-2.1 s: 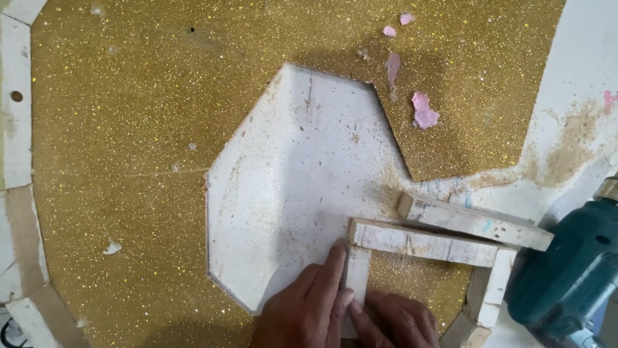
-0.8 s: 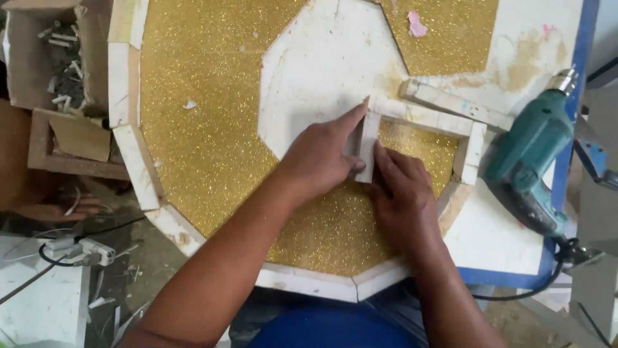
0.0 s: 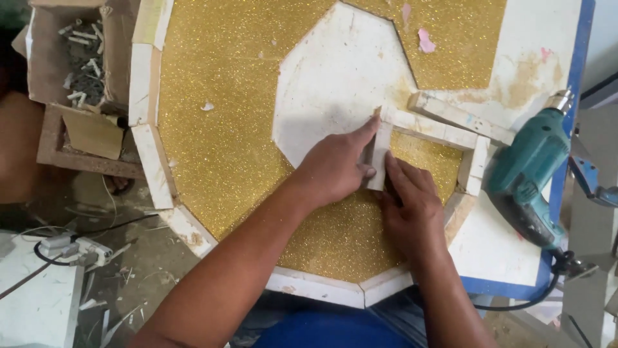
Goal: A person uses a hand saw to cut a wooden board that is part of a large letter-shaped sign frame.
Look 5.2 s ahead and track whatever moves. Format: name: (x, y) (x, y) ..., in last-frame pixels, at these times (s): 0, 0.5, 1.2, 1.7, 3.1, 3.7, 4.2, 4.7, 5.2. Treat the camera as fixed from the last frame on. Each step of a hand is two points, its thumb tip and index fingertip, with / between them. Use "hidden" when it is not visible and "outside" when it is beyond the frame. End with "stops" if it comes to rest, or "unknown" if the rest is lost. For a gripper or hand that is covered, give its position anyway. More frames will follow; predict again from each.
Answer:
left hand: (371, 173)/(378, 118) (371, 173)/(375, 121) (370, 146)/(354, 98) (358, 147)/(362, 114) (378, 160)/(386, 133) (376, 162)/(386, 134) (371, 137)/(377, 99) (378, 148)/(385, 123) (377, 156)/(386, 141)

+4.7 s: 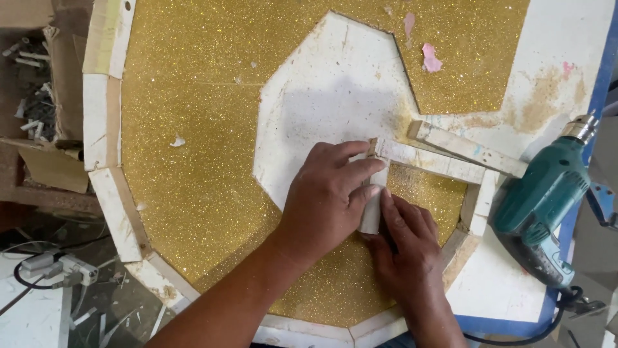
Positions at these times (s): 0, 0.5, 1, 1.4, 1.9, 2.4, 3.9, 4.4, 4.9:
left hand: (372, 187)/(380, 161) (371, 192)/(382, 176) (363, 179)/(380, 170) (357, 178)/(380, 177) (370, 182)/(382, 170) (366, 186)/(380, 161) (377, 194)/(382, 161) (379, 209)/(397, 191) (378, 217)/(349, 224)

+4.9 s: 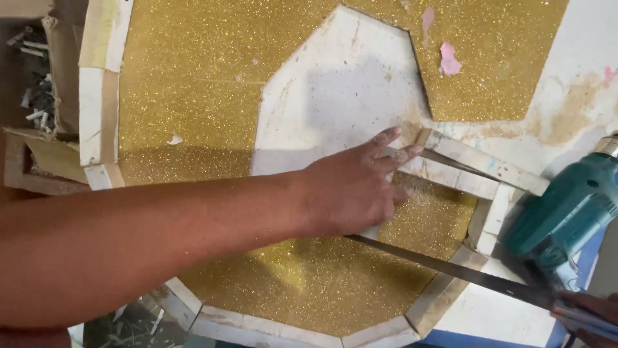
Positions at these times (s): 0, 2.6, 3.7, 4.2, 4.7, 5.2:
hand saw with blue handle: (488, 281) (481, 283) (476, 275) (486, 284) (480, 276) (475, 288)
left hand: (383, 228)/(352, 232) (380, 239)/(377, 228) (379, 241)/(357, 238) (388, 233)/(355, 238) (383, 226)/(349, 234) (381, 233)/(357, 236)
right hand: (576, 323)/(559, 296) (569, 321)/(552, 289) (563, 320)/(546, 276) (563, 322)/(552, 288) (558, 306)/(546, 297) (562, 332)/(544, 288)

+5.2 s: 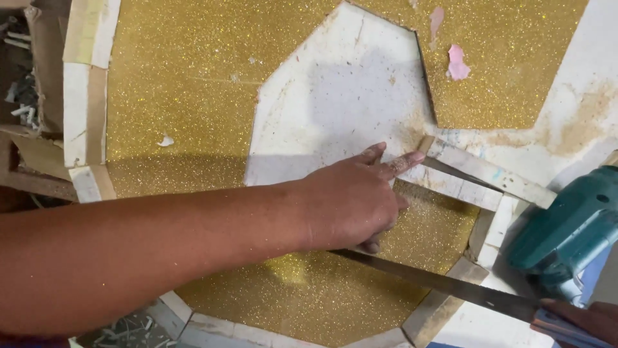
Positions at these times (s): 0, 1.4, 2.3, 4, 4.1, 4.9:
hand saw with blue handle: (473, 293) (484, 292) (474, 288) (506, 284) (481, 275) (411, 214)
left hand: (380, 238)/(355, 242) (379, 239)/(370, 238) (383, 233)/(353, 239) (377, 171)/(368, 161) (375, 169)/(369, 154) (388, 144)/(356, 152)
right hand: (560, 341)/(543, 296) (572, 341)/(557, 301) (562, 335)/(547, 302) outside outside (405, 325)/(434, 279)

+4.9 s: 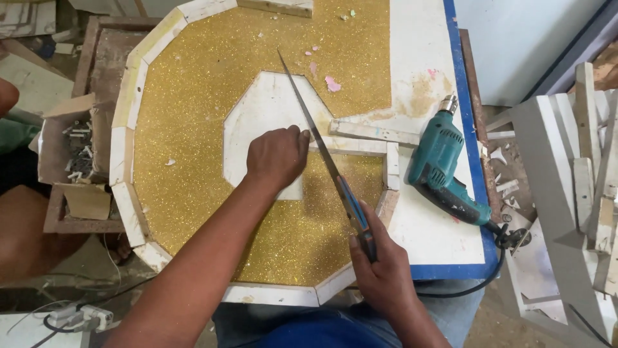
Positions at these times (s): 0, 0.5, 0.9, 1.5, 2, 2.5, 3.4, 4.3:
hand saw with blue handle: (328, 161) (333, 179) (323, 157) (319, 155) (319, 154) (311, 138) (318, 143) (351, 218)
left hand: (306, 132)/(295, 149) (306, 132)/(296, 145) (306, 133)/(297, 146) (306, 135)/(296, 149) (307, 134)/(297, 148) (307, 136)/(297, 149) (313, 155)/(296, 143) (291, 152)/(294, 149)
right hand: (354, 241)/(361, 203) (358, 262)/(364, 221) (352, 240)/(353, 201) (348, 242)/(349, 203) (345, 234)/(347, 194) (337, 216)/(338, 178) (347, 222)/(350, 185) (383, 309)/(389, 268)

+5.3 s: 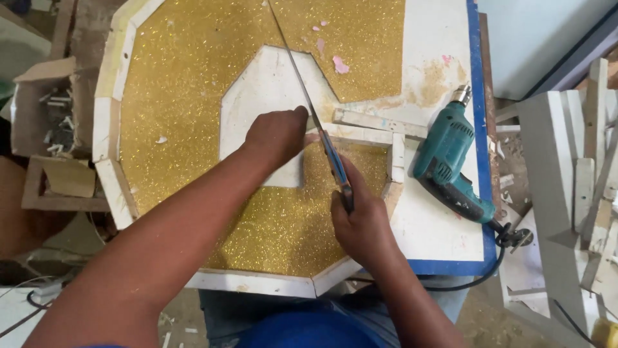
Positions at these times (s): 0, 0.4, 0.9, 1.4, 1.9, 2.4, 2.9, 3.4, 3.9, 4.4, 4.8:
hand saw with blue handle: (311, 108) (359, 220) (331, 164) (312, 115) (345, 190) (356, 222) (333, 159) (327, 133) (352, 214) (351, 211) (319, 128)
left hand: (313, 137)/(297, 124) (318, 141)/(299, 130) (307, 139)/(297, 130) (311, 136)/(298, 122) (304, 140)/(296, 129) (315, 139)/(301, 128) (316, 140)/(299, 129) (319, 138)/(304, 127) (292, 135)/(299, 131) (315, 141)/(299, 131) (312, 140)/(299, 130)
right hand: (340, 198)/(339, 158) (393, 329)/(396, 286) (358, 261)/(359, 214) (340, 202)/(337, 160) (372, 281)/(375, 241) (388, 328)/(393, 285) (357, 244)/(361, 204) (353, 217)/(357, 182) (381, 309)/(388, 268) (377, 307)/(388, 268) (345, 211)/(347, 174)

